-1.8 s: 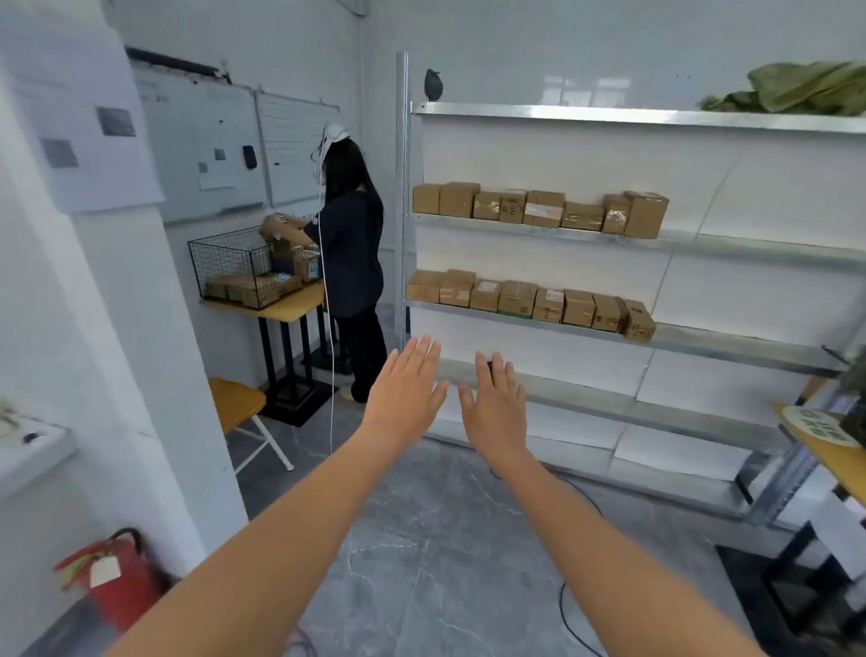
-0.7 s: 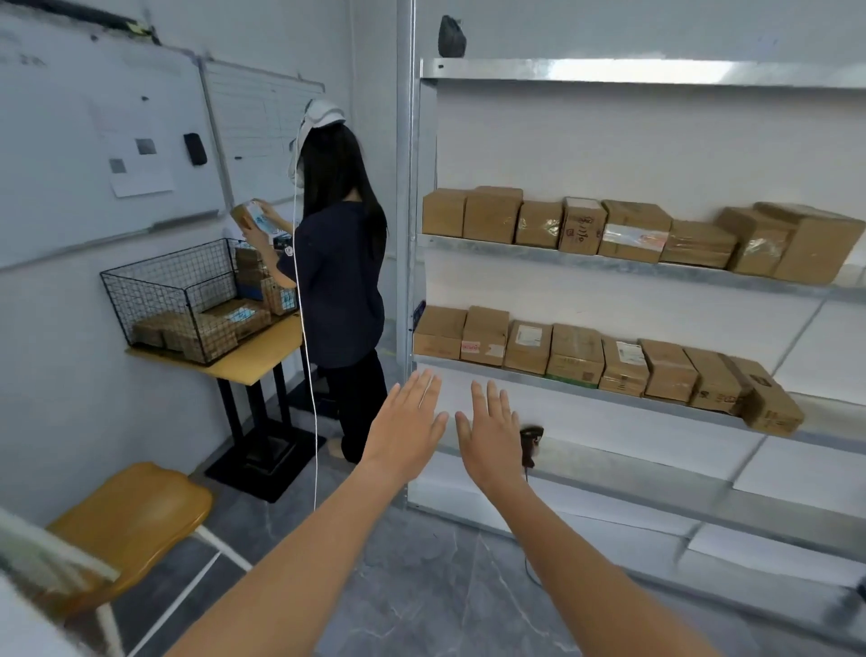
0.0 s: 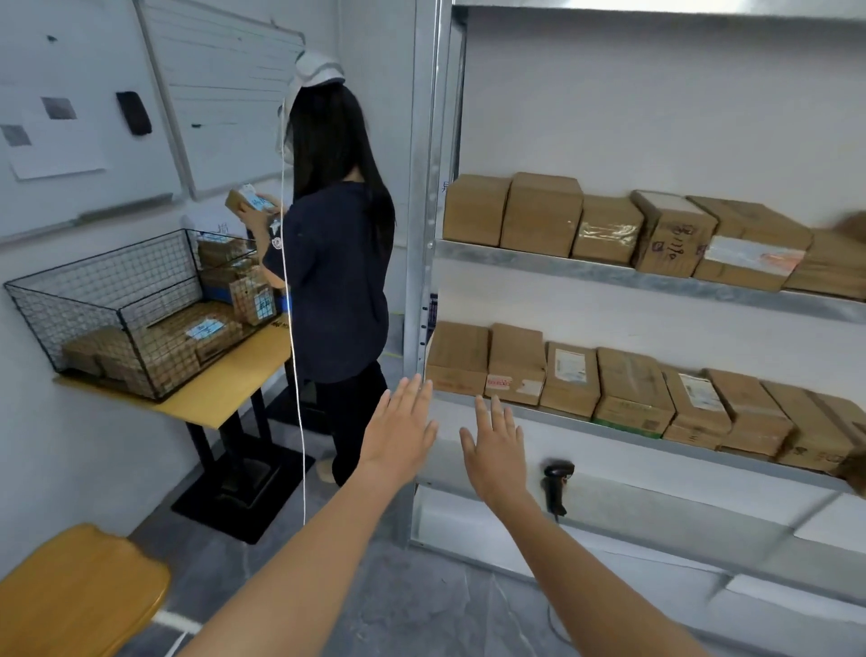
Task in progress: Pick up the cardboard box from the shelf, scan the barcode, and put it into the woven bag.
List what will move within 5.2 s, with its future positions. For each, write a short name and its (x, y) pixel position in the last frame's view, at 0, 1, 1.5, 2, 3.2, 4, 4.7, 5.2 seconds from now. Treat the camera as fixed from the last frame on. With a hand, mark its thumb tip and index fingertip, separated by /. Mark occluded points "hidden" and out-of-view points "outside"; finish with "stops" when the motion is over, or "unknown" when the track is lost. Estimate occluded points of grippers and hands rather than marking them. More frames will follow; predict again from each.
cardboard box with green-printed tape: (459, 356) (459, 356) (459, 356) (460, 364) (456, 384) (456, 368) (466, 344) (469, 328)
left hand: (434, 413)/(424, 371) (445, 369)/(436, 348) (438, 374)/(428, 357) (438, 373)/(426, 364) (435, 378)/(429, 374) (431, 357)/(418, 349) (455, 333)/(435, 333) (469, 315)/(455, 307)
right hand: (465, 425)/(481, 394) (453, 370)/(457, 343) (443, 381)/(454, 361) (457, 378)/(472, 369) (465, 383)/(484, 378) (470, 361)/(486, 351) (483, 335)/(490, 335) (474, 325)/(478, 318)

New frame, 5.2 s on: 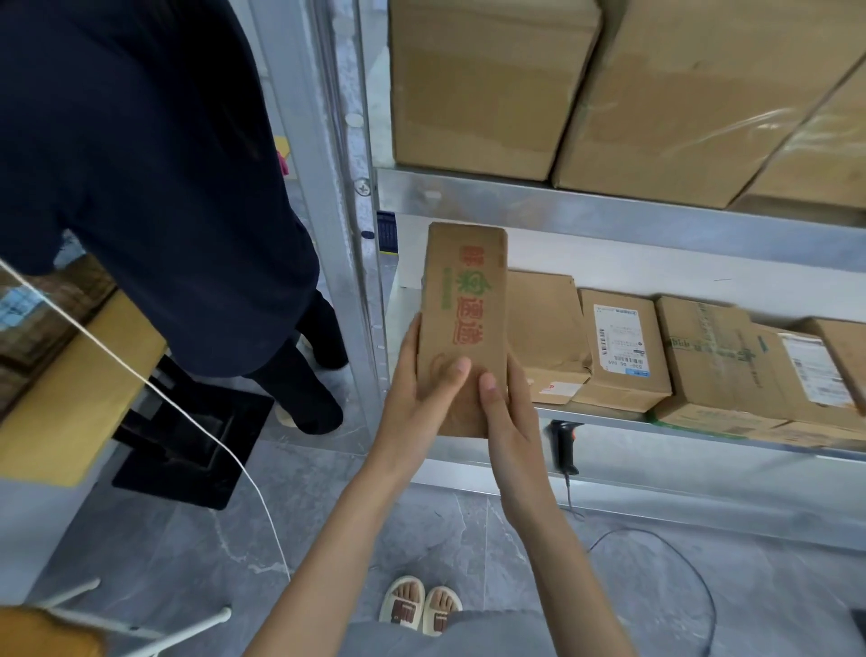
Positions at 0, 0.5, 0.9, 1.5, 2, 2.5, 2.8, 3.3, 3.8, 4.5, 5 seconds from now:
cardboard box with green-printed tape: (463, 325) (463, 336) (477, 357) (462, 366) (470, 381) (589, 468) (774, 621) (774, 652) (772, 606) (701, 519) (654, 503)
left hand: (474, 356)/(437, 309) (410, 353)/(397, 312) (427, 363)/(419, 333) (411, 370)/(417, 349) (423, 400)/(407, 347) (463, 437)/(456, 400) (581, 553)/(591, 520) (626, 575)/(619, 538) (638, 534)/(626, 504) (602, 484)/(578, 455) (579, 456)/(549, 423)
right hand: (485, 373)/(488, 336) (475, 386)/(513, 326) (487, 390)/(519, 339) (486, 391)/(517, 335) (491, 424)/(524, 368) (616, 523)/(660, 466) outside/(862, 627) outside/(839, 647) (798, 647)/(818, 598) (713, 543)/(732, 510) (664, 528)/(680, 500)

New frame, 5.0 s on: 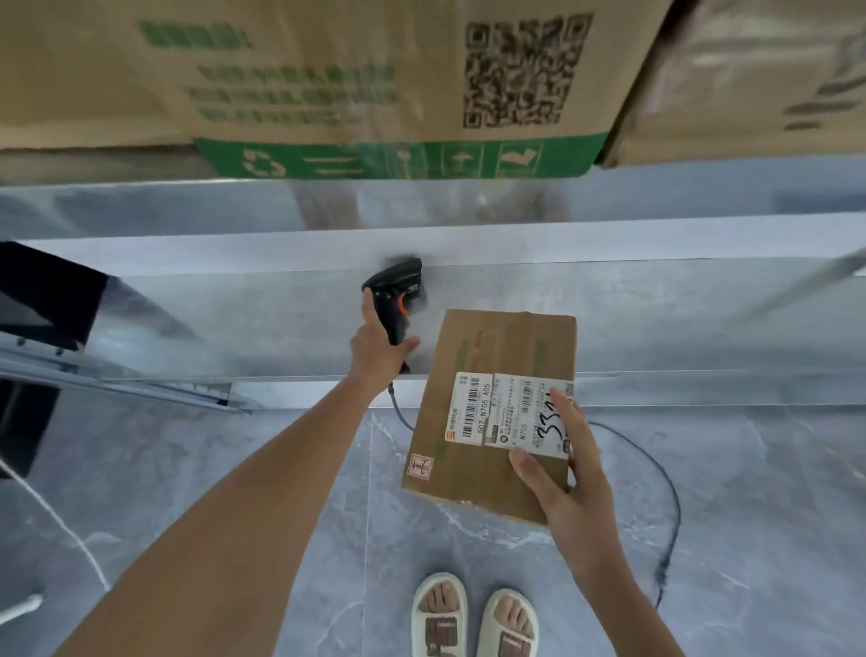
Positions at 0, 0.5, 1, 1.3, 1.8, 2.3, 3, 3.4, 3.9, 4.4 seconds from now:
cardboard box with green-printed tape: (495, 410) (510, 421) (639, 626) hidden hidden hidden hidden hidden hidden hidden
black corded barcode scanner: (392, 301) (389, 321) (309, 536) hidden hidden hidden hidden hidden hidden hidden
left hand: (416, 340)/(364, 291) (404, 339)/(364, 289) (359, 552)/(259, 435) unknown
right hand: (515, 456)/(548, 396) (530, 468)/(568, 404) outside/(770, 616) unknown

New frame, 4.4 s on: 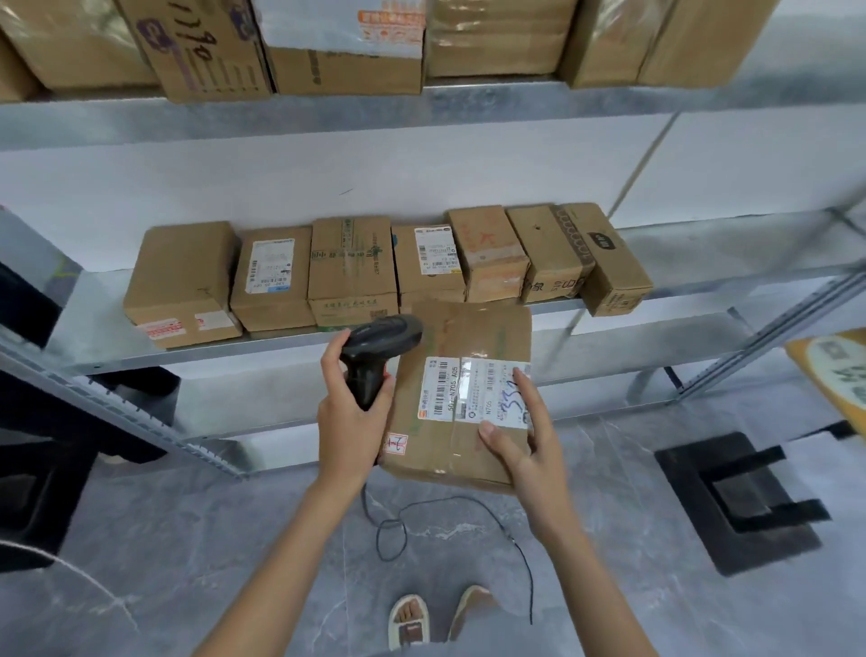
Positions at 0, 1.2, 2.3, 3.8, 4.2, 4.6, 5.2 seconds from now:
cardboard box with green-printed tape: (460, 393) outside outside outside outside outside outside
black corded barcode scanner: (374, 358) outside outside outside outside outside outside
left hand: (391, 375)/(348, 333) outside outside outside outside outside outside
right hand: (480, 425)/(511, 372) outside outside outside outside outside outside

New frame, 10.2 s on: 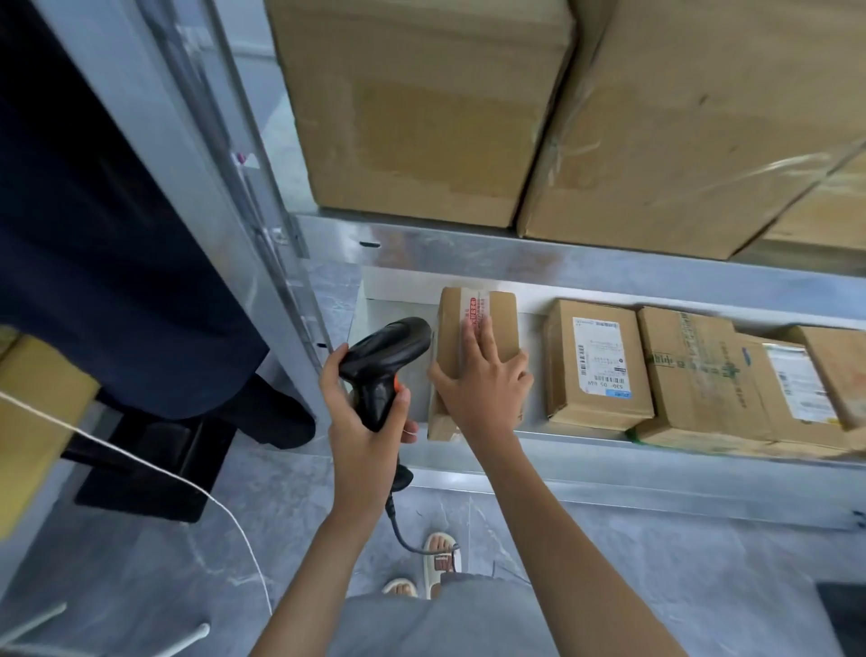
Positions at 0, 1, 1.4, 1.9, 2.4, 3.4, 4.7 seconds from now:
cardboard box with red-and-white tape: (475, 360) (538, 414) (548, 429) (550, 438) (551, 439) (837, 624) outside
black corded barcode scanner: (382, 370) (373, 450) (391, 490) (390, 506) (376, 514) (756, 539) outside
left hand: (401, 388)/(350, 343) (386, 471)/(354, 405) (399, 511)/(383, 447) (398, 533)/(382, 467) (387, 541)/(364, 471) (737, 563)/(783, 509) outside
right hand: (432, 361)/(469, 318) (545, 462)/(603, 416) (537, 476)/(603, 430) (542, 485)/(609, 440) (548, 493)/(611, 442) outside outside

